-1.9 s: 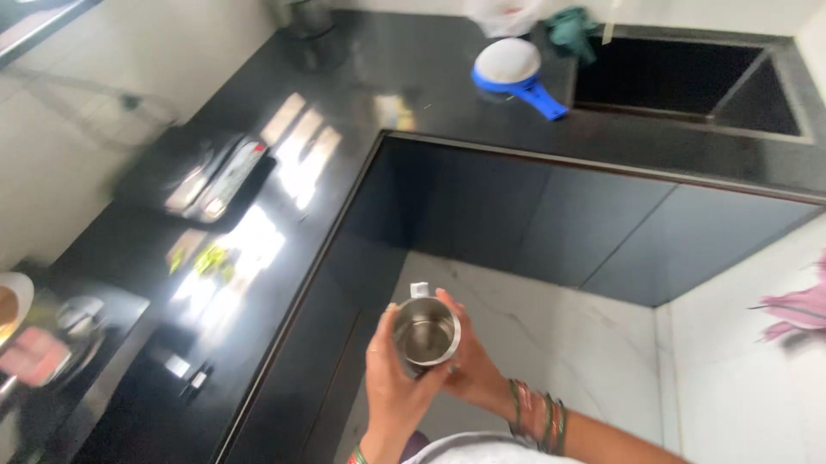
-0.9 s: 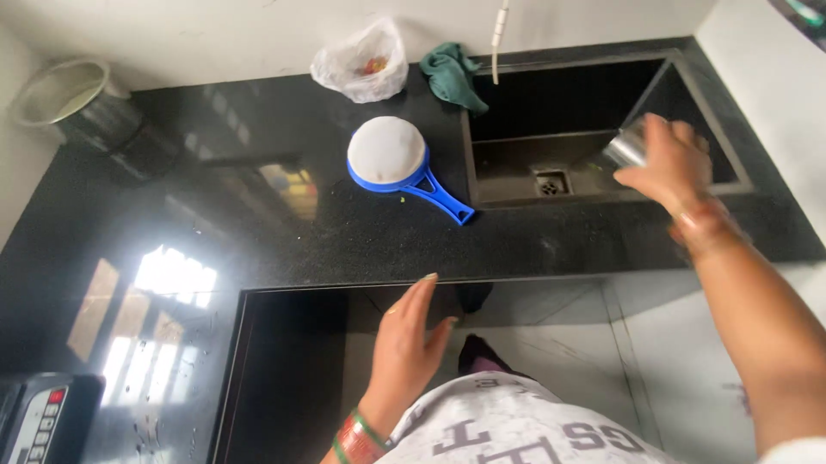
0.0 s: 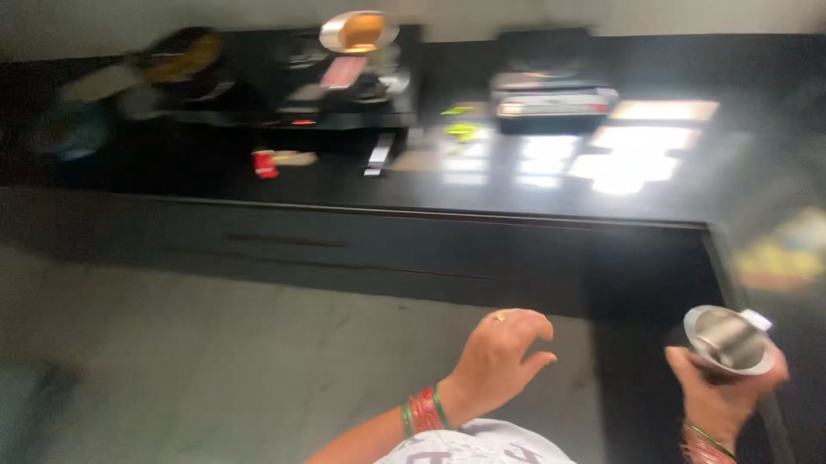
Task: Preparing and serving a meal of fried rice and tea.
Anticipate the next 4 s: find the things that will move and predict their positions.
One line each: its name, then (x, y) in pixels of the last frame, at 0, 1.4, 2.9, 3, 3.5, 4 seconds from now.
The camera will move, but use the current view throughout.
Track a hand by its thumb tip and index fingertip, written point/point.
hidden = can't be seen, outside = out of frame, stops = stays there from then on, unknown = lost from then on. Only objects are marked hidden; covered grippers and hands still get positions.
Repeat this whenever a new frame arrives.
round translucent plastic lid: (98, 84) (98, 84) (69, 36) (65, 42) (119, 84) (111, 81)
round blue spice container: (71, 131) (71, 131) (71, 131) (71, 131) (71, 131) (110, 86)
left hand: (545, 359)/(541, 333) (109, 160)/(98, 151) (68, 54)/(64, 45) (88, 58)/(91, 53) (139, 96)/(140, 90) (125, 94)/(127, 88)

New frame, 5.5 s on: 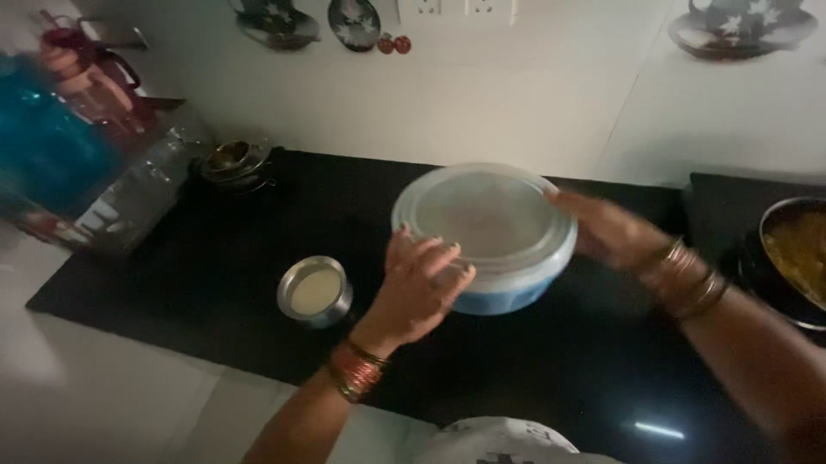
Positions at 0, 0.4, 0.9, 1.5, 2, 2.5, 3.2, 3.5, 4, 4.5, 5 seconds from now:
round translucent plastic lid: (484, 219) (440, 179) hidden hidden hidden hidden hidden hidden hidden hidden hidden
round blue spice container: (488, 273) (462, 288) (701, 89) outside hidden hidden hidden hidden hidden hidden hidden
left hand: (458, 289)/(472, 273) (432, 266)/(419, 238) unknown
right hand: (573, 204)/(542, 193) (609, 103)/(579, 96) (665, 133)/(640, 117) outside outside (617, 319)/(587, 301) (459, 365)/(453, 345) (435, 369)/(429, 372) (466, 391)/(461, 383) outside unknown

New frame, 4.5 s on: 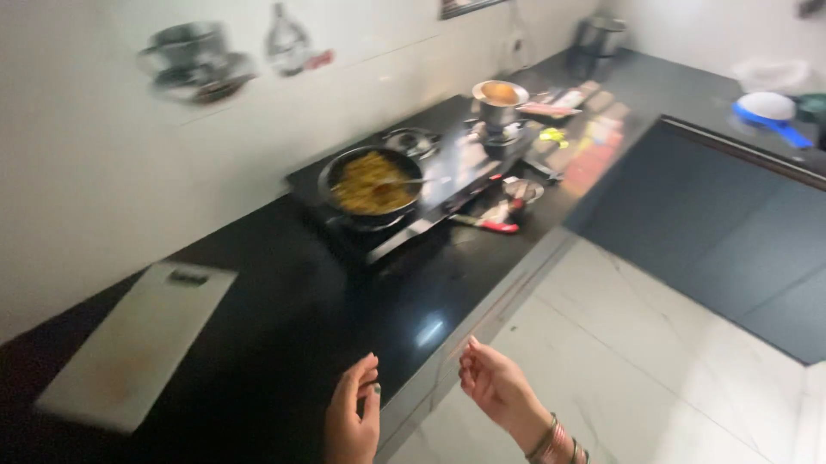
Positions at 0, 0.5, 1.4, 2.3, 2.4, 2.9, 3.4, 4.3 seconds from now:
steel tea strainer: hidden hidden hidden outside outside outside outside (730, 25)
left hand: (377, 391)/(373, 356) (589, 326)/(595, 291) (731, 133)/(742, 112) (700, 80)/(698, 65) (697, 78)/(697, 63) (627, 125)/(623, 111) (610, 150)/(605, 140) (693, 69)/(690, 51)
right hand: (475, 343)/(473, 355) (638, 309)/(628, 306) (767, 154)/(762, 156) (732, 54)/(744, 32) (735, 43)/(748, 20) (742, 12)/outside (761, 22)/(773, 3) (708, 45)/(683, 55)

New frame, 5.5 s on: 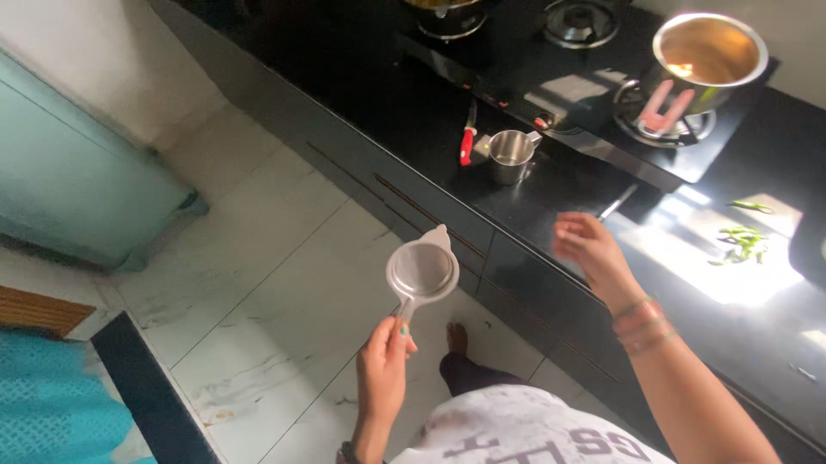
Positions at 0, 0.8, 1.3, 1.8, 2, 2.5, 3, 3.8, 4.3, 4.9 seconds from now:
steel tea strainer: (422, 271) (445, 59) (476, 27) (458, 9) (435, 8) (438, 27) (502, 45) (507, 98) (510, 106) (512, 99)
steel saucepan with pink handle: (703, 61) (703, 61) (703, 61) (703, 61) (703, 61) (703, 61) (681, 75) (619, 43) (568, 96) (576, 89)
black stove knob with red mark: (546, 120) (547, 106) (539, 61) (539, 61) (539, 61) (539, 61) (539, 61) (539, 61) hidden hidden
left hand: (403, 329)/(408, 322) (414, 117)/(420, 119) (441, 85)/(450, 88) (431, 71)/(441, 74) (412, 70)/(422, 71) (409, 88)/(420, 88) (460, 109)/(473, 111) (472, 146)/(482, 150) (476, 149)/(483, 155) (476, 140)/(484, 147)
right hand: (561, 236)/(561, 221) (552, 135)/(567, 149) (549, 148)/(540, 165) outside outside outside (685, 114)/(675, 111) (599, 96)/(614, 83) (548, 160)/(563, 153) (555, 159)/(564, 148)

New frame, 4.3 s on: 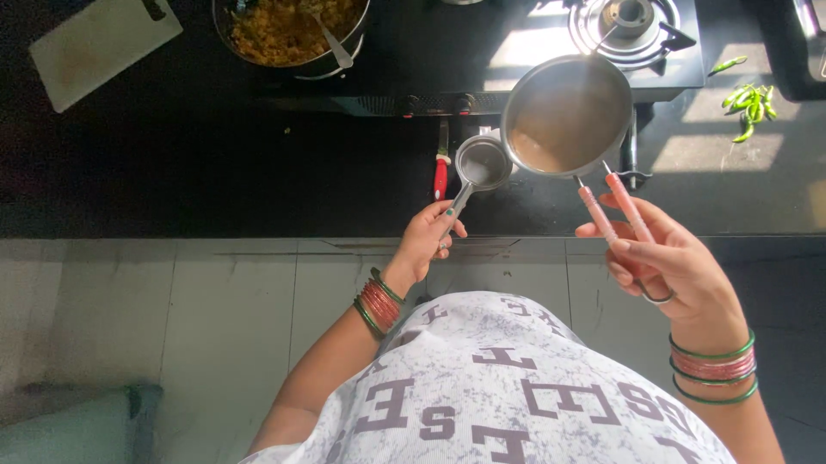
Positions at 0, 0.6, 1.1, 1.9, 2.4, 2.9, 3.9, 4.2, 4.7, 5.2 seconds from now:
steel saucepan with pink handle: (567, 116) (584, 113) (587, 95) (557, 113) (561, 112) (562, 108) stops
right hand: (622, 241)/(605, 195) (647, 251)/(616, 198) (634, 246)/(612, 193) (604, 254)/(594, 201) (603, 250)/(597, 199) (604, 252)/(598, 196) (609, 249)/(606, 192) (611, 252)/(608, 194) stops

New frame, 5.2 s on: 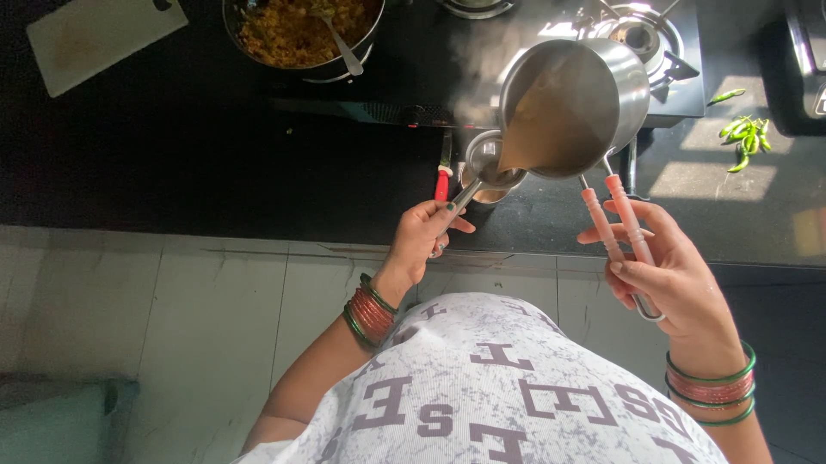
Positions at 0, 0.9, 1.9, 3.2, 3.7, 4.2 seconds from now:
steel tea strainer: (496, 160) (501, 150) (506, 166) outside outside hidden
steel saucepan with pink handle: (572, 108) (610, 92) (606, 162) outside outside hidden
left hand: (452, 205)/(461, 213) (450, 200)/(461, 206) (451, 211)/(464, 225) outside (783, 280)/(757, 247) (633, 318)/(619, 303)
right hand: (615, 265)/(612, 202) (665, 257)/(649, 189) (659, 295)/(639, 245) outside outside outside

